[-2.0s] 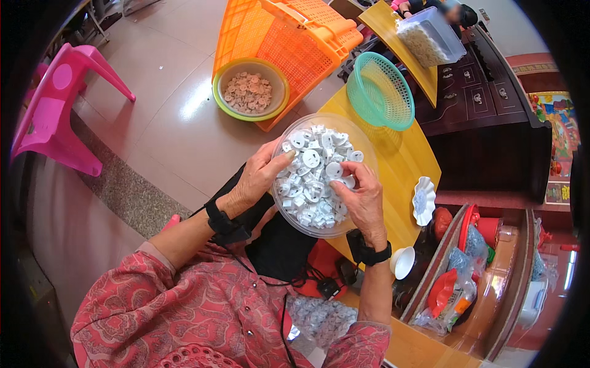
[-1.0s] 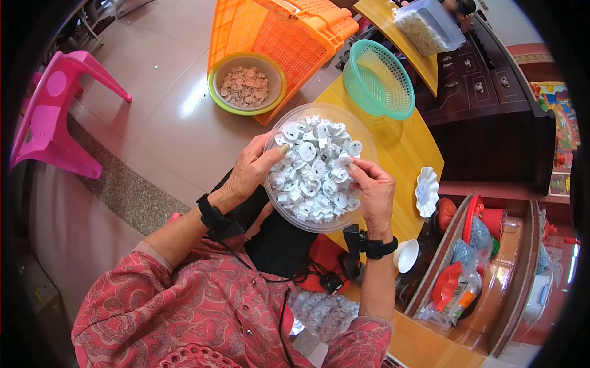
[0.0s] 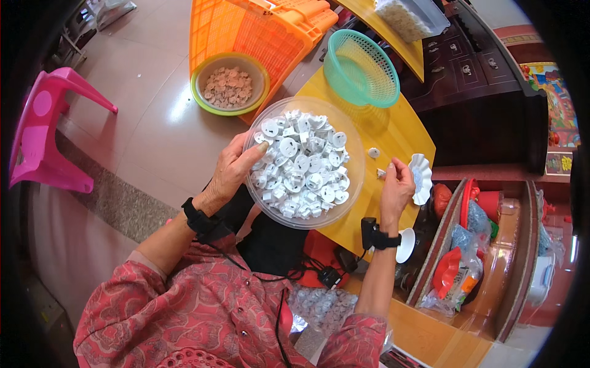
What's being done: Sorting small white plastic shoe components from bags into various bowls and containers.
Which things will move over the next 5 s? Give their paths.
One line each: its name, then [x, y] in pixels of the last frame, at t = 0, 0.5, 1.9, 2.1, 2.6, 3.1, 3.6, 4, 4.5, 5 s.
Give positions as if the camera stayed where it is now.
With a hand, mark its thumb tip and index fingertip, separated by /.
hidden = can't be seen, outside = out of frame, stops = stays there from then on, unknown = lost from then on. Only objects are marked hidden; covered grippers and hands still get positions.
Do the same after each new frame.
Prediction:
small white plastic components: hidden [313, 173] hidden [379, 170] [379, 170] [379, 170] hidden hidden hidden hidden
small white plastic components: hidden hidden hidden hidden [304, 173] [334, 167] [376, 167] stops
right hand: [391, 167]/[395, 161] [312, 182]/[315, 164] [380, 172]/[380, 169] [304, 175]/[313, 157] [306, 172]/[307, 160] [340, 168]/[337, 160] [370, 168]/[369, 168] [374, 158]/[379, 147] [309, 171]/[309, 161] [312, 170]/[308, 159]

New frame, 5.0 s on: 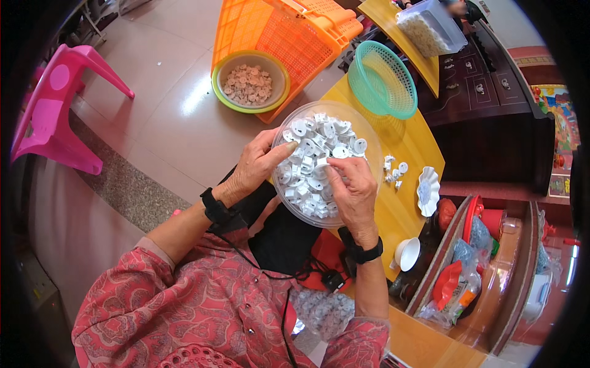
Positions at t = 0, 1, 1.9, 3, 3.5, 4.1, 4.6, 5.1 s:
clear plastic bowl of white components: [326, 164] [323, 163] [324, 163] [309, 158] [296, 175] [260, 202] stops
small white plastic components: hidden hidden [364, 177] [398, 175] stops
small white plastic components: hidden hidden hidden hidden hidden hidden [287, 209] [323, 206]
left hand: [289, 146]/[292, 134] [288, 145]/[291, 133] [290, 146]/[293, 134] [260, 167]/[274, 151] [241, 163]/[256, 148] [219, 184]/[231, 154] [224, 191]/[231, 156] [227, 191]/[234, 156]
right hand: [332, 171]/[329, 160] [367, 179]/[373, 169] [371, 185]/[371, 182] [390, 216]/[390, 212] [355, 213]/[358, 207] [272, 201]/[287, 165] [278, 218]/[286, 202] [320, 210]/[332, 199]

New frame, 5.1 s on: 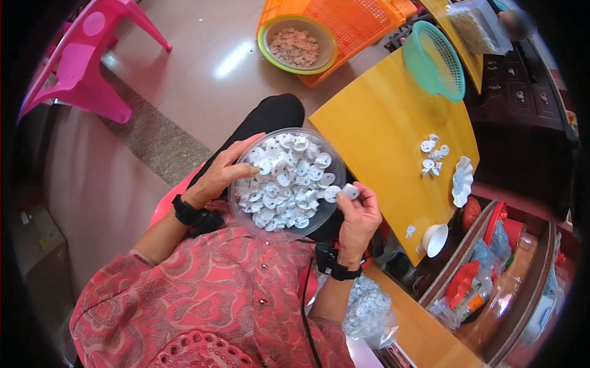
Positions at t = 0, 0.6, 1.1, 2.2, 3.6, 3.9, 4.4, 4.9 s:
small white plastic components: [341, 193] [426, 165] [426, 169] hidden hidden hidden hidden hidden
small white plastic components: hidden hidden [310, 171] [419, 168] [422, 170] [422, 170] hidden hidden
small white plastic components: hidden hidden hidden hidden [313, 165] [373, 163] hidden hidden
right hand: [341, 194]/[355, 184] [419, 171]/[430, 167] [309, 176]/[318, 165] [422, 174]/[426, 171] [313, 171]/[317, 162] [369, 168]/[375, 169] [339, 172]/[347, 161] [289, 177]/[300, 160]

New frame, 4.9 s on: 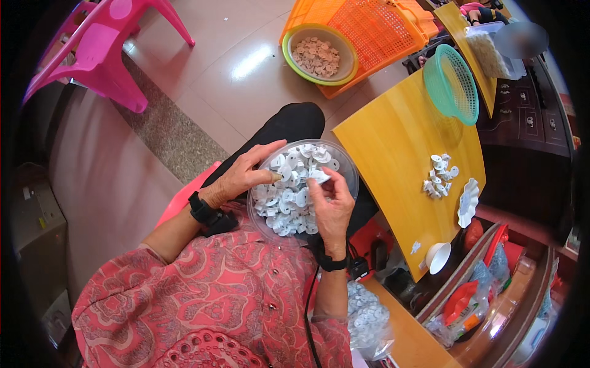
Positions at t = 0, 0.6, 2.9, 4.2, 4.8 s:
small white plastic components: [319, 177] [400, 190] hidden hidden hidden
small white plastic components: hidden hidden hidden [303, 186] [390, 190]
right hand: [308, 184]/[320, 169] [399, 189]/[405, 185] [383, 197]/[389, 195] [304, 196]/[310, 185] [393, 192]/[394, 189]

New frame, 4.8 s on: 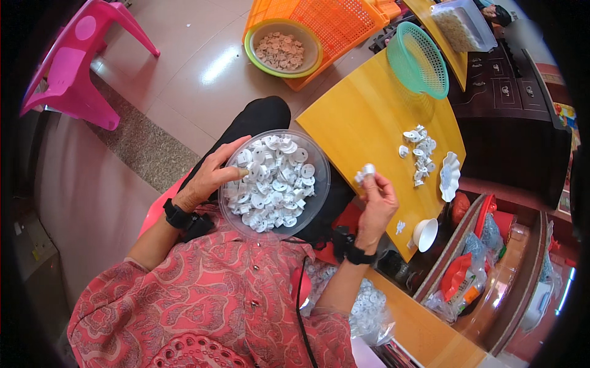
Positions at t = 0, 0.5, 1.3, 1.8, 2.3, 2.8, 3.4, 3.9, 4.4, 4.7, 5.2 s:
small white plastic components: hidden hidden [288, 192] [370, 176] hidden hidden hidden hidden hidden hidden hidden
small white plastic components: hidden hidden hidden hidden hidden hidden [329, 174] [406, 165] stops
small white plastic components: hidden hidden hidden hidden hidden hidden hidden hidden hidden [281, 151] [295, 158]
right hand: [368, 174]/[369, 172] [390, 180]/[392, 178] [288, 202]/[292, 192] [374, 176]/[376, 172] [353, 174]/[358, 168] [281, 173]/[286, 156] [338, 172]/[337, 166] [414, 173]/[416, 168] [286, 159]/[289, 141] [282, 156]/[290, 146] [300, 164]/[306, 153]

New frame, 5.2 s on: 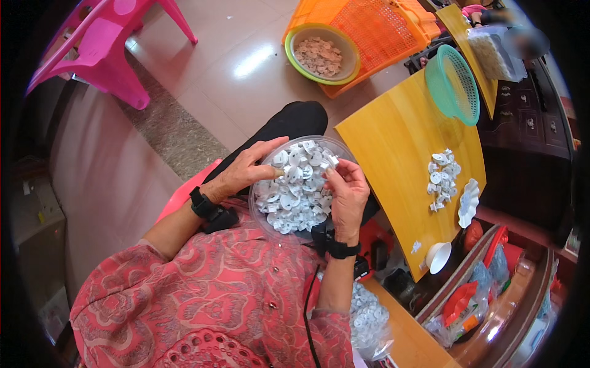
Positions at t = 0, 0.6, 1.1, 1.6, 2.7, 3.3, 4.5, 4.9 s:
small white plastic components: [330, 164] [430, 190] [430, 180] hidden hidden hidden hidden hidden
small white plastic components: hidden hidden hidden [292, 175] [428, 197] [431, 198] hidden hidden
small white plastic components: hidden hidden hidden hidden hidden hidden [295, 194] [362, 194]
right hand: [330, 170]/[337, 161] [428, 194]/[434, 195] [315, 190]/[330, 173] [282, 182]/[297, 164] [431, 201]/[424, 199] [438, 201]/[430, 199] [298, 200]/[301, 194] [364, 198]/[364, 196]

